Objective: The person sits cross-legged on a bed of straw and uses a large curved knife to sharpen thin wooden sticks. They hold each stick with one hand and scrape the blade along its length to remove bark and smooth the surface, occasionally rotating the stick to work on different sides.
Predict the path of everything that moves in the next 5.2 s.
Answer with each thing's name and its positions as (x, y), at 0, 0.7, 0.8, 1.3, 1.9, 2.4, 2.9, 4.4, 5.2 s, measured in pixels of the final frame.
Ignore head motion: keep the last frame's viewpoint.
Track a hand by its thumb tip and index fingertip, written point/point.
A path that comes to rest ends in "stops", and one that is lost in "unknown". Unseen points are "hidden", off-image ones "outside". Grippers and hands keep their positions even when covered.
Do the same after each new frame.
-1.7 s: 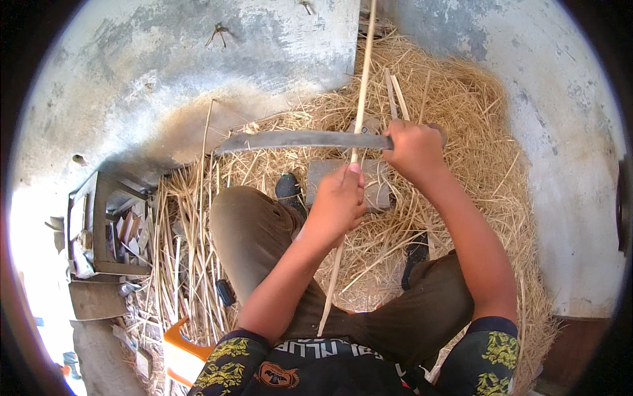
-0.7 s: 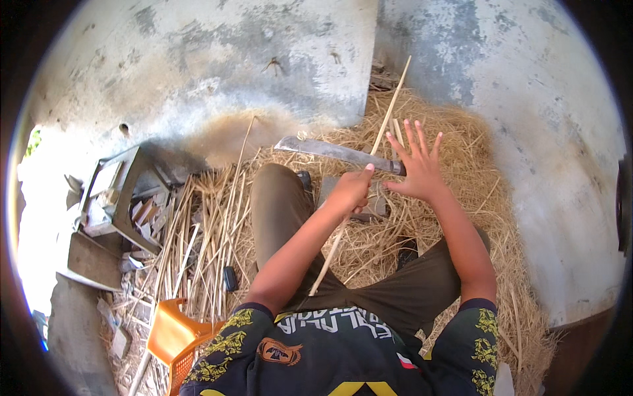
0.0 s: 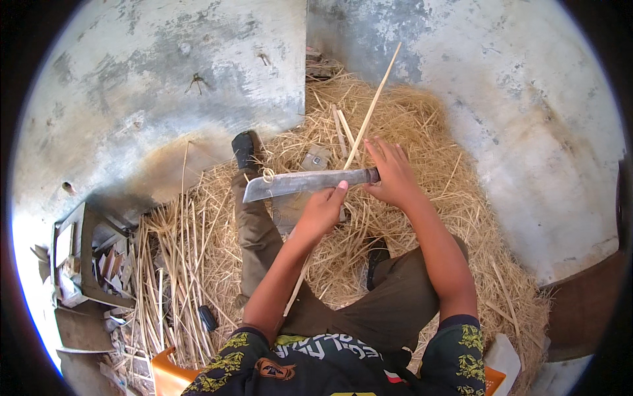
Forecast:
large knife with curved wooden handle: (321, 180) (339, 180) (337, 179) (333, 179) (332, 179) (333, 180) (330, 180) (339, 179) (321, 178)
long thin pale wooden stick: (345, 170) (347, 179) (343, 177) (332, 176) (332, 171) (336, 171) (336, 172) (334, 172) (317, 183)
left hand: (345, 182)/(341, 205) (340, 182)/(343, 202) (339, 181)/(341, 203) (329, 183)/(331, 211) (328, 184)/(327, 207) (333, 186)/(329, 209) (332, 186)/(329, 209) (326, 182)/(322, 207) (319, 182)/(322, 200)
right hand: (367, 183)/(368, 140) (493, 135)/(441, 116) (497, 142)/(450, 116) (516, 177)/(493, 138) (532, 178)/(490, 130) unknown

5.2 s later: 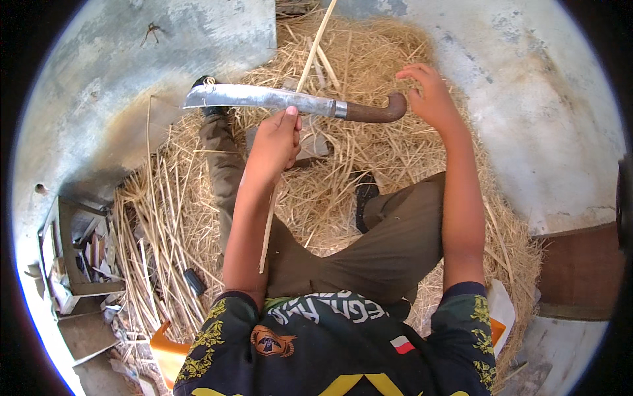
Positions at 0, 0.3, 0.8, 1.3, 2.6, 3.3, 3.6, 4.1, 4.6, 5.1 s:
large knife with curved wooden handle: (297, 102) (293, 101) (365, 55) (379, 50) (354, 46) (370, 41) (409, 26) (349, 53) (352, 53) (279, 108)
long thin pale wooden stick: (292, 109) (295, 117) (319, 130) (331, 124) (330, 92) (360, 86) (353, 118) (315, 110) (298, 91) (284, 101)
left hand: (294, 107)/(299, 128) (297, 107)/(301, 124) (317, 113)/(315, 120) (330, 103)/(331, 115) (331, 110)/(332, 133) (341, 145)/(329, 157) (325, 171)/(315, 182) (287, 199)/(282, 213) (269, 216)/(268, 235) (268, 189)/(272, 218)
right hand: (409, 89)/(401, 72) (357, 120)/(359, 109) (378, 87)/(389, 95) (384, 81)/(396, 92) (387, 79)/(395, 83) (403, 83)/(410, 90) (413, 75)/(418, 81) (389, 88)/(397, 97) (395, 85)/(402, 88) (339, 115)/(348, 110)

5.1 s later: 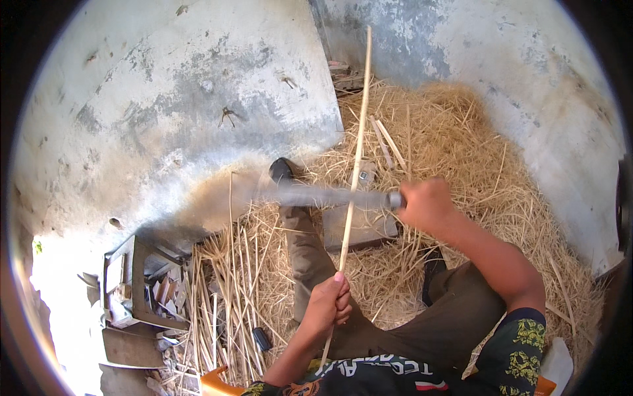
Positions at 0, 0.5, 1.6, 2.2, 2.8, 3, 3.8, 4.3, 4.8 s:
large knife with curved wooden handle: (351, 198) (345, 227) (344, 203) (424, 99) (420, 106) (349, 188) (327, 213) (379, 168) (340, 204)
long thin pale wooden stick: (353, 196) (360, 189) (353, 198) (388, 205) (396, 203) (373, 185) (346, 180) (350, 205) (360, 194)
left hand: (340, 271)/(341, 295) (338, 281)/(337, 304) (339, 282)/(338, 304) (336, 298)/(329, 320) (342, 322)/(337, 340) (343, 292)/(341, 312) (329, 272)/(324, 284) (333, 292)/(327, 303) (342, 280)/(339, 295)
right hand: (403, 202)/(411, 197) (404, 203)/(408, 196) (398, 201)/(406, 199) (446, 141)/(451, 149) (451, 151)/(457, 154) (408, 194)/(417, 195) (389, 208)/(394, 204) (418, 190)/(421, 189) (401, 205)/(404, 199)

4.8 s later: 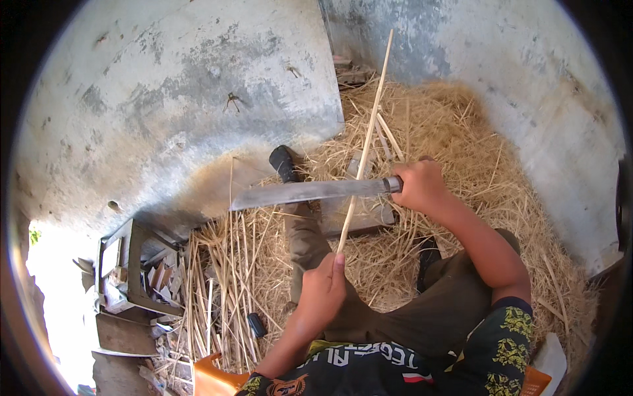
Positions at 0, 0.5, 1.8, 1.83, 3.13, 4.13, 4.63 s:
large knife with curved wooden handle: (338, 188) (368, 150) (365, 186) (388, 150) (426, 122) (341, 191) (369, 152)
long thin pale wooden stick: (359, 176) (372, 189) (347, 229) (346, 234) (375, 242) (343, 209) (350, 216)
left hand: (341, 258)/(337, 274) (348, 274)/(343, 292) (312, 327)/(312, 346) (310, 329)/(308, 348) (309, 338)/(293, 344) (335, 234)/(333, 255) (337, 242)/(333, 264)
right hand: (397, 190)/(400, 185) (412, 170)/(418, 170) (408, 181)/(413, 179) (417, 176)/(420, 175) (418, 153)/(426, 164) (396, 186)/(400, 180) (404, 181)/(409, 178)

